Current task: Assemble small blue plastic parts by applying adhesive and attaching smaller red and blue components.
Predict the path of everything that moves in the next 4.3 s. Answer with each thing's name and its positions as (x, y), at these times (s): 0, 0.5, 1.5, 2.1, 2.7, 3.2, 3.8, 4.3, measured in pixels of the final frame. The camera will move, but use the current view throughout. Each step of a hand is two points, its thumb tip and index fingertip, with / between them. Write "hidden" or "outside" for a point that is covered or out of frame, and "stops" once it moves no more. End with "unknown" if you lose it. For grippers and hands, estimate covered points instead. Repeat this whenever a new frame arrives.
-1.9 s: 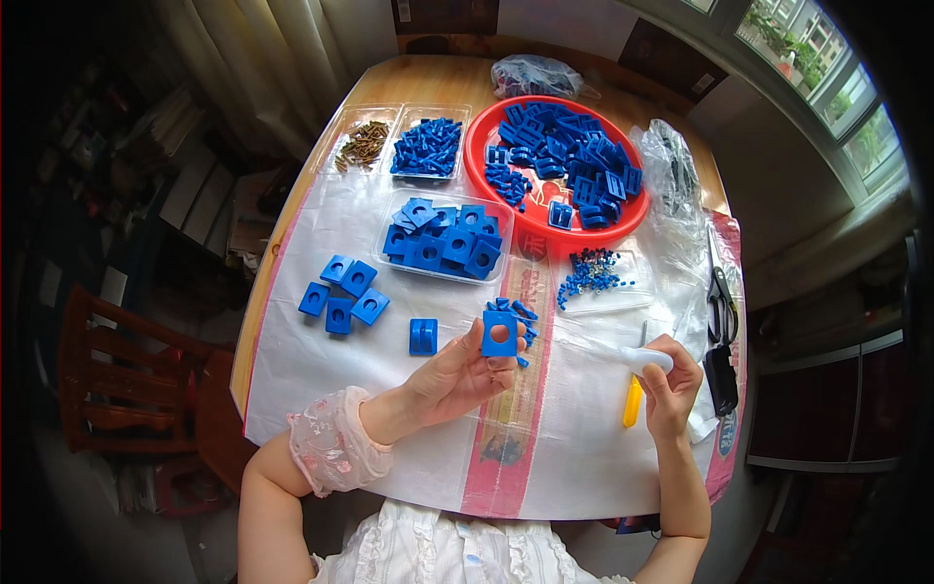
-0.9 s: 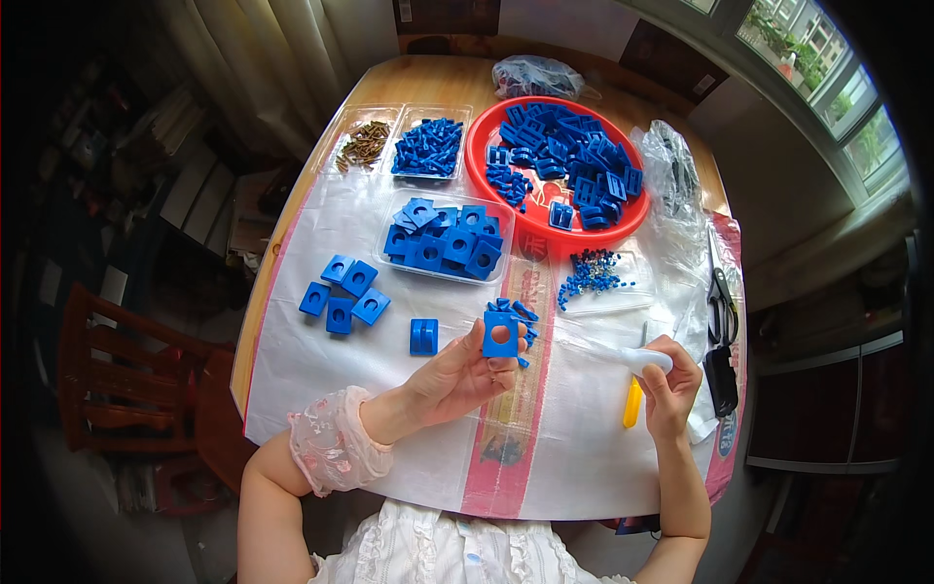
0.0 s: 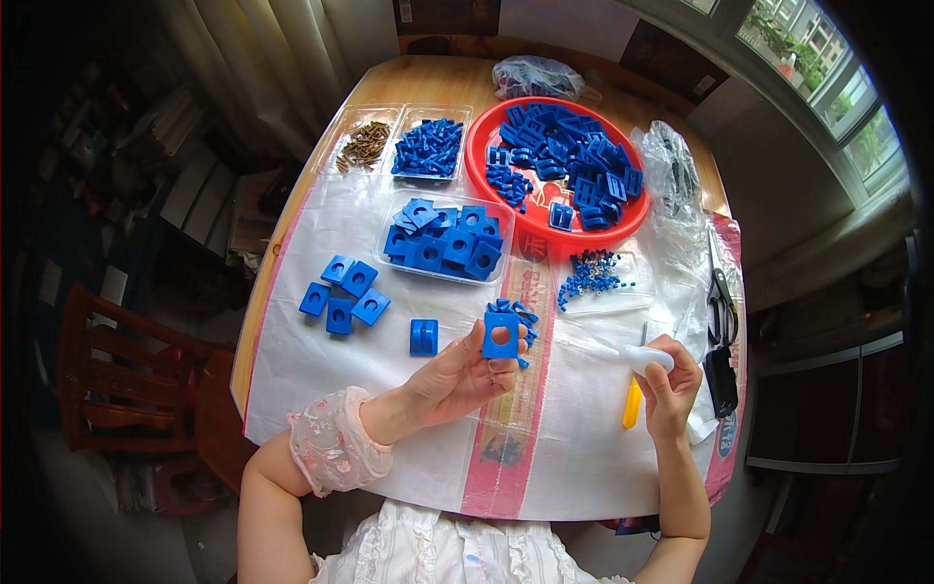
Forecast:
white glue squeeze bottle: (648, 359) (722, 324) (684, 307) (684, 303) stops
blue plate with round hole: (501, 336) (497, 336) (495, 337) (494, 335) (496, 338) (499, 343) (507, 349) (591, 317)
left hand: (475, 319)/(518, 330) (471, 318)/(518, 332) (473, 318)/(514, 333) (471, 317)/(516, 331) (471, 321)/(521, 332) (471, 327)/(519, 338) (478, 329)/(526, 343) (497, 329)/(529, 353)
right hand: (651, 364)/(646, 358) (718, 330)/(722, 312) (674, 301)/(688, 294) (672, 301)/(692, 286) (573, 400)/(605, 318) (496, 390)/(496, 312) (499, 383)/(498, 316) (584, 355)/(586, 274)

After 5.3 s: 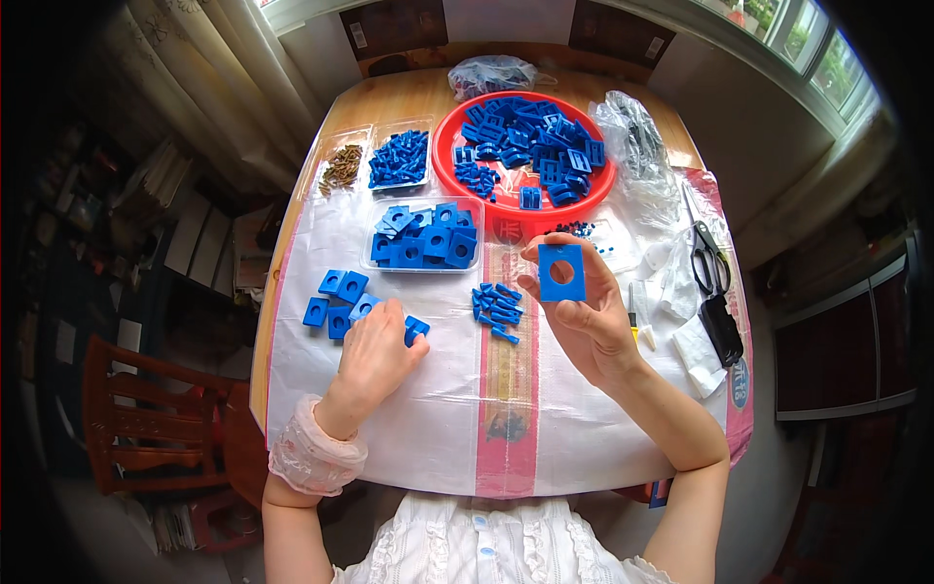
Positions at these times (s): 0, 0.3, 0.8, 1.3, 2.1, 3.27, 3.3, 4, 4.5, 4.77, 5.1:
blue plate with round hole: (562, 273) (558, 273) (532, 289) (531, 289) (500, 338) (488, 349) (488, 349) (531, 310) (524, 309) (520, 312) (504, 323)
blue ridged base piece: (414, 330) (447, 326) (481, 311) (471, 305) (450, 334) (452, 348) (452, 349) (483, 344) (474, 333) (482, 332) (487, 326)
left hand: (415, 335)/(395, 327) (445, 331)/(438, 326) (467, 300)/(497, 300) (456, 296)/(483, 288) (500, 345)/(502, 328) (481, 346)/(502, 344) (481, 343)/(503, 343) (475, 329)/(501, 331) (457, 308)/(498, 330) (466, 310)/(505, 317) (468, 312)/(507, 311)
right hand: (560, 311)/(546, 237) (554, 311)/(544, 237) (524, 326)/(526, 261) (537, 314)/(534, 263) (516, 350)/(507, 313) (504, 372)/(491, 324) (504, 371)/(491, 324) (544, 334)/(535, 284) (538, 335)/(526, 285) (535, 338)/(524, 289) (518, 343)/(510, 300)

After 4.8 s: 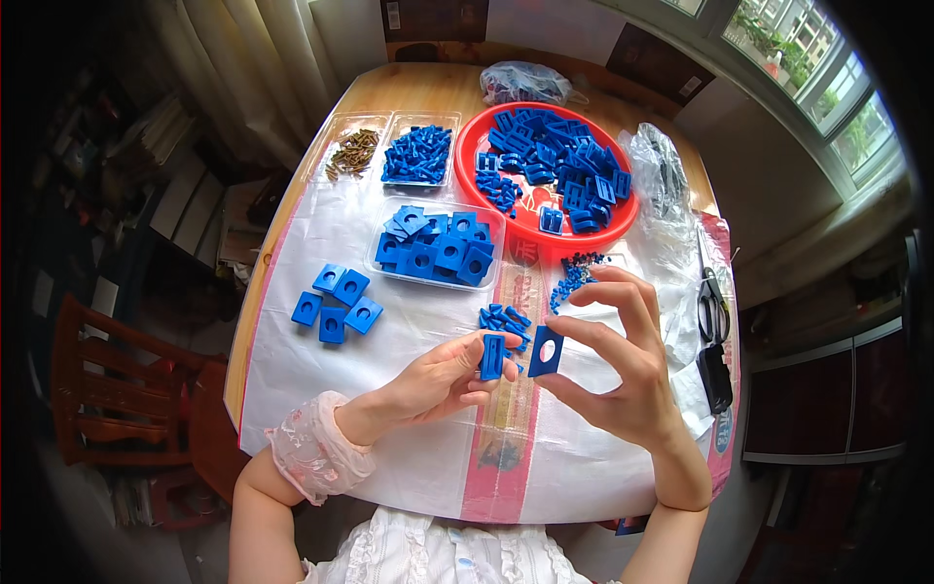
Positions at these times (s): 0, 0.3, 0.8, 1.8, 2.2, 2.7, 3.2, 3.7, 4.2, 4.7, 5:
blue plate with round hole: (546, 350) (526, 358) (508, 363) stops
blue ridged base piece: (492, 358) (498, 353) (496, 362) (506, 368) stops
left hand: (480, 334)/(517, 344) (482, 336)/(520, 339) (490, 348)/(521, 358) (492, 353)/(521, 362) stops
right hand: (555, 377)/(557, 329) (535, 379)/(538, 336) (519, 385)/(521, 345) (523, 395)/(523, 354) stops

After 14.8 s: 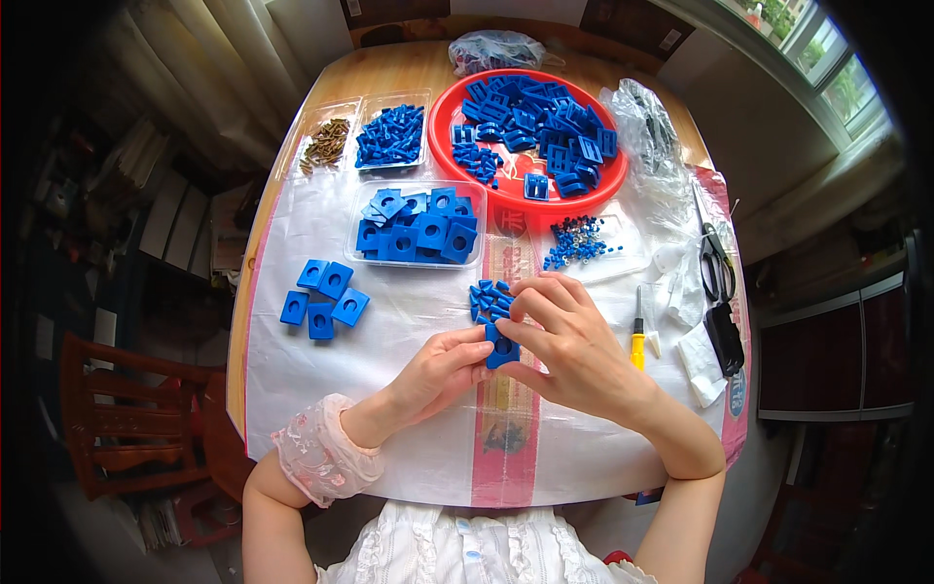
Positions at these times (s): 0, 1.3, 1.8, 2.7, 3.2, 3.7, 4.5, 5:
blue plate with round hole: (502, 345) (499, 350) (500, 351) (503, 352) (509, 362) (517, 369) stops
blue ridged base piece: (502, 346) (499, 351) (500, 352) (503, 354) (508, 364) (516, 370) stops
left hand: (489, 342)/(517, 334) (491, 348)/(517, 340) (491, 350)/(516, 340) (496, 352)/(520, 335) (501, 365)/(522, 348) (509, 374)/(530, 351) stops
right hand: (514, 366)/(512, 332) (513, 374)/(508, 338) (509, 372)/(507, 330) (541, 331)/(531, 318) (527, 357)/(515, 342) (527, 368)/(515, 362) stops

